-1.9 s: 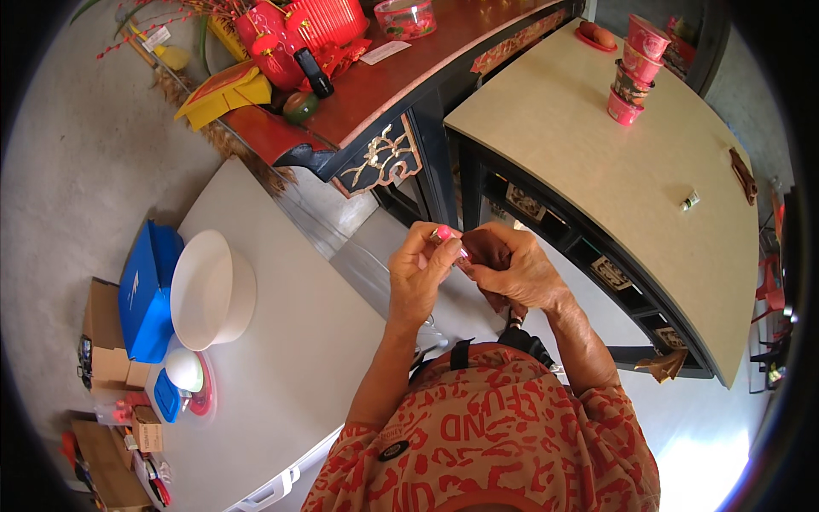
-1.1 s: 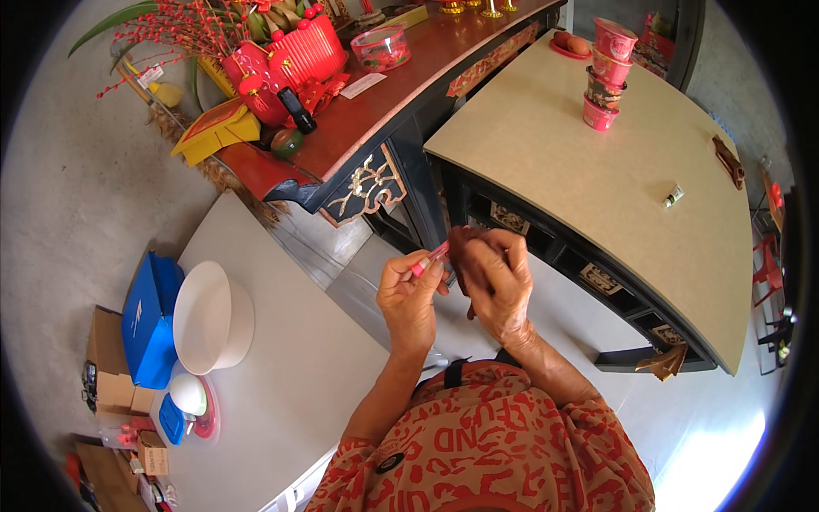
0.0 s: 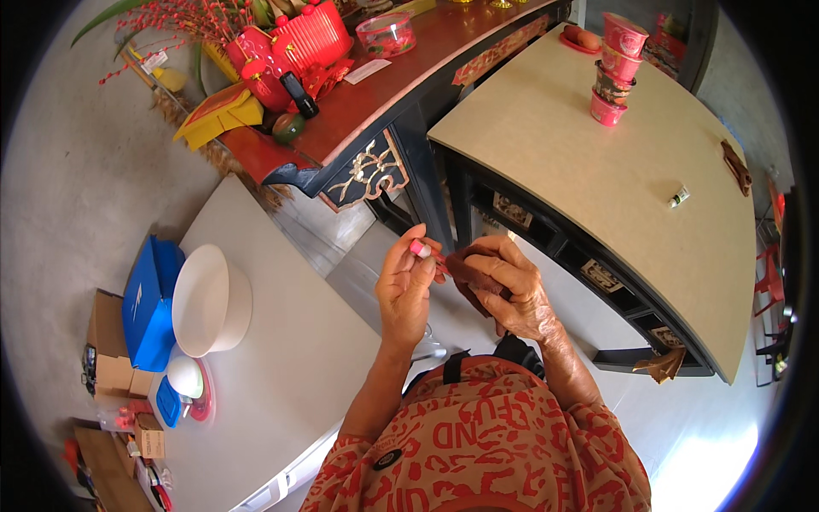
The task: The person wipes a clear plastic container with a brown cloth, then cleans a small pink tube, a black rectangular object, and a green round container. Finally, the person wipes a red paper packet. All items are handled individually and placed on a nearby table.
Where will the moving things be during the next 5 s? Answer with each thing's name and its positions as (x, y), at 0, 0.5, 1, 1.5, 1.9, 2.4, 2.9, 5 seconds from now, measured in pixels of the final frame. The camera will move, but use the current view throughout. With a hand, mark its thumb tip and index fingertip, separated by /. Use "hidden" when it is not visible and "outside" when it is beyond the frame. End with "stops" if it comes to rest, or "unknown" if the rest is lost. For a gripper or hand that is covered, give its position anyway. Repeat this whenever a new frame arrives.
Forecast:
brown cloth: (473, 275) (461, 277) (461, 260) (480, 262) (468, 259) (445, 247) (476, 205) (441, 150)
small pink tube-shaped lighter: (430, 255) (425, 251) (425, 247) (438, 261) (433, 257) (405, 248) (377, 116) (369, 71)
black rectangular torch lighter: (299, 95) (299, 95) (299, 95) (299, 95) (299, 95) (299, 95) (299, 95) (411, 135)
left hand: (430, 262)/(423, 228) (426, 256)/(427, 224) (432, 256)/(433, 224) (421, 253)/(422, 226) (427, 257)/(420, 229) (395, 247)/(383, 233) (366, 126)/(354, 126) (403, 148)/(410, 129)
right hand: (480, 289)/(466, 262) (466, 287)/(454, 263) (456, 277)/(454, 241) (465, 275)/(474, 236) (461, 253)/(457, 232) (433, 268)/(429, 228) (464, 214)/(459, 190) (443, 167)/(434, 136)

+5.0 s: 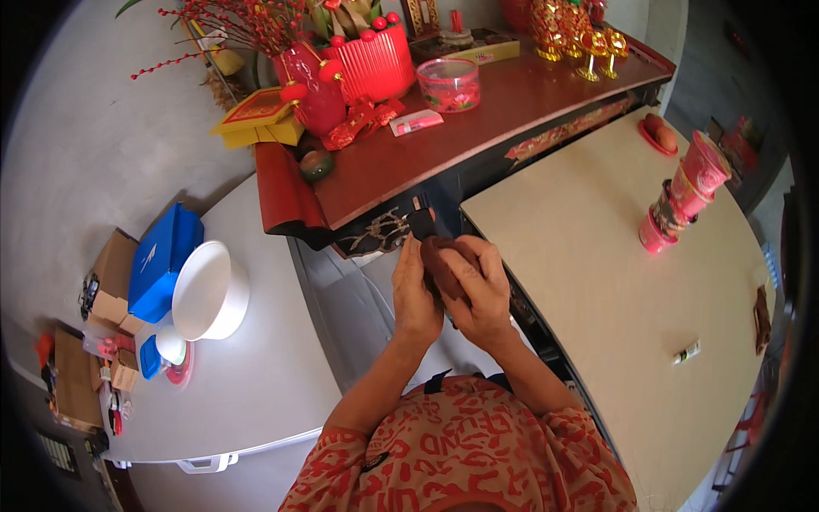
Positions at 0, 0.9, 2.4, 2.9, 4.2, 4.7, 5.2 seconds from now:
brown cloth: (447, 262) (444, 337) (460, 377) (464, 374) (495, 372) (520, 381) (603, 399)
black rectangular torch lighter: (424, 234) (427, 314) (410, 374) (408, 342) (439, 369) (474, 395) (580, 404)
left hand: (412, 242)/(430, 218) (412, 301)/(435, 291) (399, 343)/(436, 335) (404, 324)/(413, 305) (434, 379)/(431, 352) (465, 399)/(468, 377) (564, 410)/(572, 382)
right hand: (444, 278)/(443, 249) (443, 342)/(448, 317) (453, 385)/(460, 361) (446, 381)/(459, 359) (477, 379)/(491, 352) (519, 374)/(527, 353) (602, 390)/(611, 372)

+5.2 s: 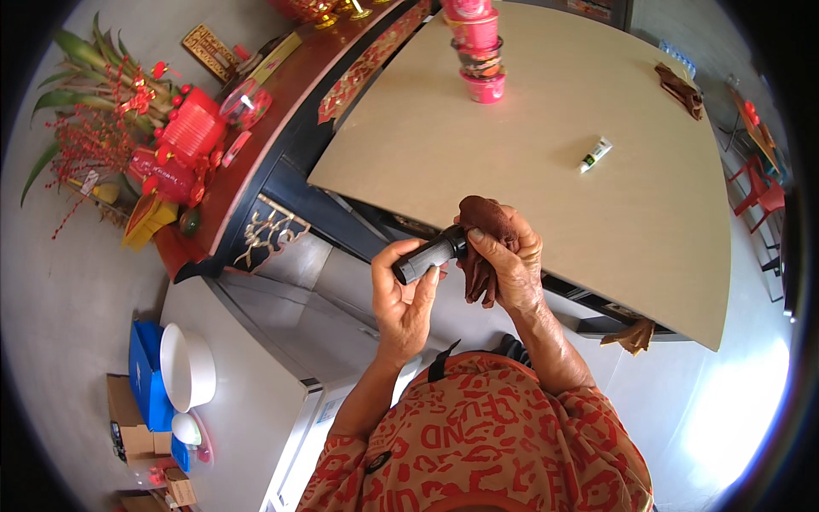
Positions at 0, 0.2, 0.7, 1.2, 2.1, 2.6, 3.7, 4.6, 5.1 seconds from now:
brown cloth: (484, 241) (520, 233) (533, 239) (506, 246) (482, 224) (477, 230) (438, 269) (452, 260) (426, 244)
black rectangular torch lighter: (430, 255) (463, 233) (489, 223) (458, 228) (469, 265) (457, 263) (419, 232) (421, 273) (401, 225)
left hand: (433, 271)/(415, 242) (456, 242)/(450, 221) (497, 230)/(492, 213) (462, 236)/(460, 213) (454, 248)/(461, 216) (442, 232)/(464, 215) (407, 226)/(429, 206) (424, 271)/(428, 236) (400, 231)/(406, 215)
right hand: (471, 233)/(470, 213) (506, 231)/(504, 211) (529, 239)/(522, 222) (505, 249)/(505, 221) (476, 230)/(478, 207) (467, 231)/(473, 211) (454, 295)/(428, 276) (461, 254)/(448, 235) (427, 256)/(430, 220)

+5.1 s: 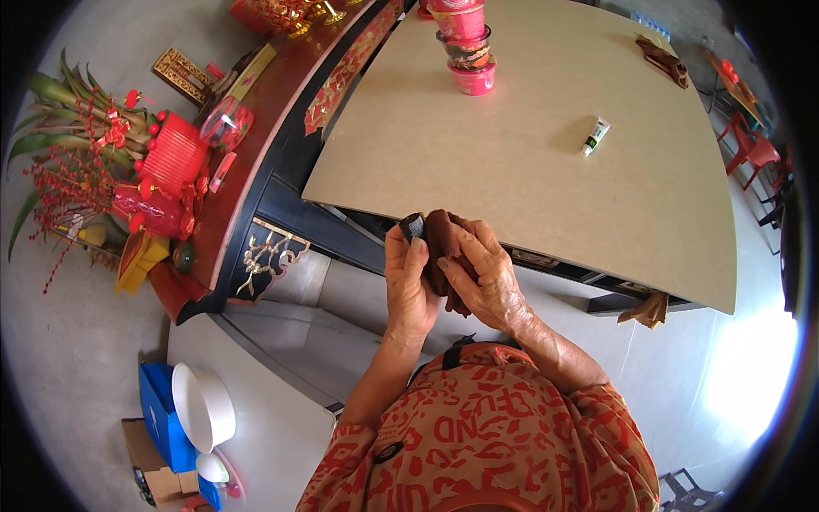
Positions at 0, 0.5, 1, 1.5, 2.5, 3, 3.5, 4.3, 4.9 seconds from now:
brown cloth: (444, 252) (450, 261) (449, 284) (465, 233) (439, 259) (388, 277) (374, 262) (366, 234) (365, 239)
black rectangular torch lighter: (415, 236) (416, 239) (397, 244) (435, 255) (405, 230) (318, 243) (204, 194) (214, 159) (214, 159)
left hand: (415, 243)/(418, 223) (408, 240)/(422, 218) (378, 230)/(390, 205) (454, 260)/(443, 234) (401, 233)/(402, 211) (313, 235)/(299, 218) (202, 184)/(192, 184) (222, 164)/(197, 169) (205, 258)/(182, 253)
right hand: (446, 265)/(444, 226) (447, 269)/(446, 238) (449, 289)/(444, 268) (454, 233)/(445, 219) (425, 273)/(427, 233) (377, 277)/(379, 254) (370, 268)/(363, 253) (359, 238)/(352, 229) (361, 246)/(352, 235)

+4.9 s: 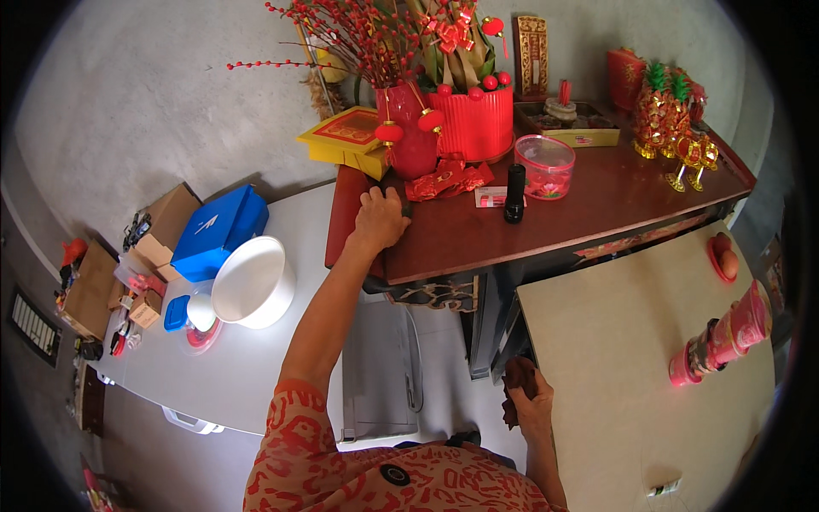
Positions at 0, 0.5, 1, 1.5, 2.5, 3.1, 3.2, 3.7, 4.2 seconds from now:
brown cloth: (517, 384) (532, 382) (529, 387) (522, 420) (592, 480) (581, 469) (567, 469) (565, 456) (555, 458)
green round container: (397, 207) (441, 244) (500, 384) (494, 424) (576, 484) (570, 480) (566, 469) (555, 462) (547, 458)
left hand: (404, 222)/(391, 193) (462, 258)/(445, 222) (506, 407)/(515, 358) (489, 433)/(493, 424) (560, 492)/(558, 481) (552, 465)/(550, 467) (545, 454)/(547, 459) (534, 449)/(533, 452) (530, 456)/(528, 459)
right hand: (510, 385)/(514, 366) (533, 381)/(535, 364) (527, 388)/(537, 367) (514, 427)/(522, 406) (578, 486)/(603, 468) (572, 477)/(587, 457) (551, 477)/(574, 464) (554, 464)/(569, 448) (547, 464)/(569, 448)

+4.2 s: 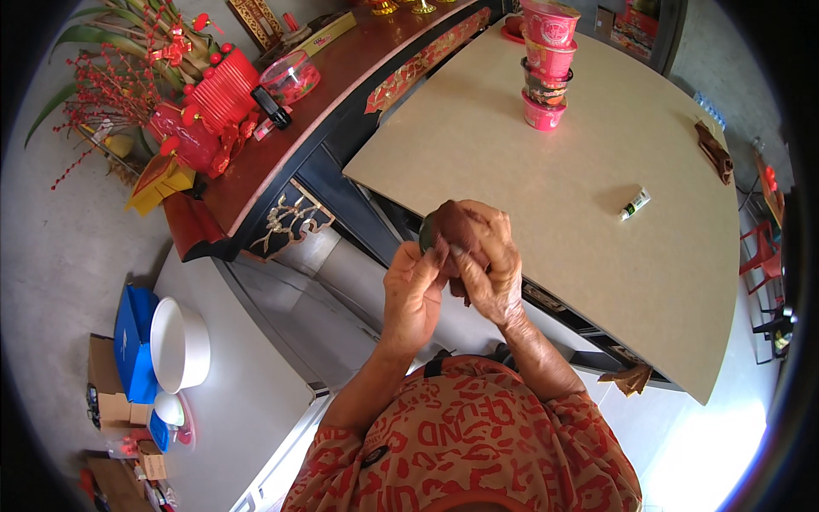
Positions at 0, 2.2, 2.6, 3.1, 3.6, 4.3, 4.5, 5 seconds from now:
brown cloth: (454, 237) (458, 259) (510, 241) (470, 235) (467, 255) (474, 262) (467, 267) (466, 268)
green round container: (433, 236) (423, 249) (423, 248) (455, 265) (445, 254) (450, 262) stops
left hand: (429, 254)/(432, 259) (410, 267)/(420, 239) (423, 269)/(418, 261) (465, 291)/(457, 274) (462, 283)/(450, 266) (461, 289)/(450, 272) (455, 287)/(449, 264) (455, 294)/(444, 272)
right hand: (455, 249)/(454, 218) (465, 272)/(460, 250) (529, 228)/(519, 222) (475, 232)/(458, 219) (462, 259)/(456, 228) (473, 242)/(458, 225) (468, 247)/(454, 230) (469, 250)/(455, 233)

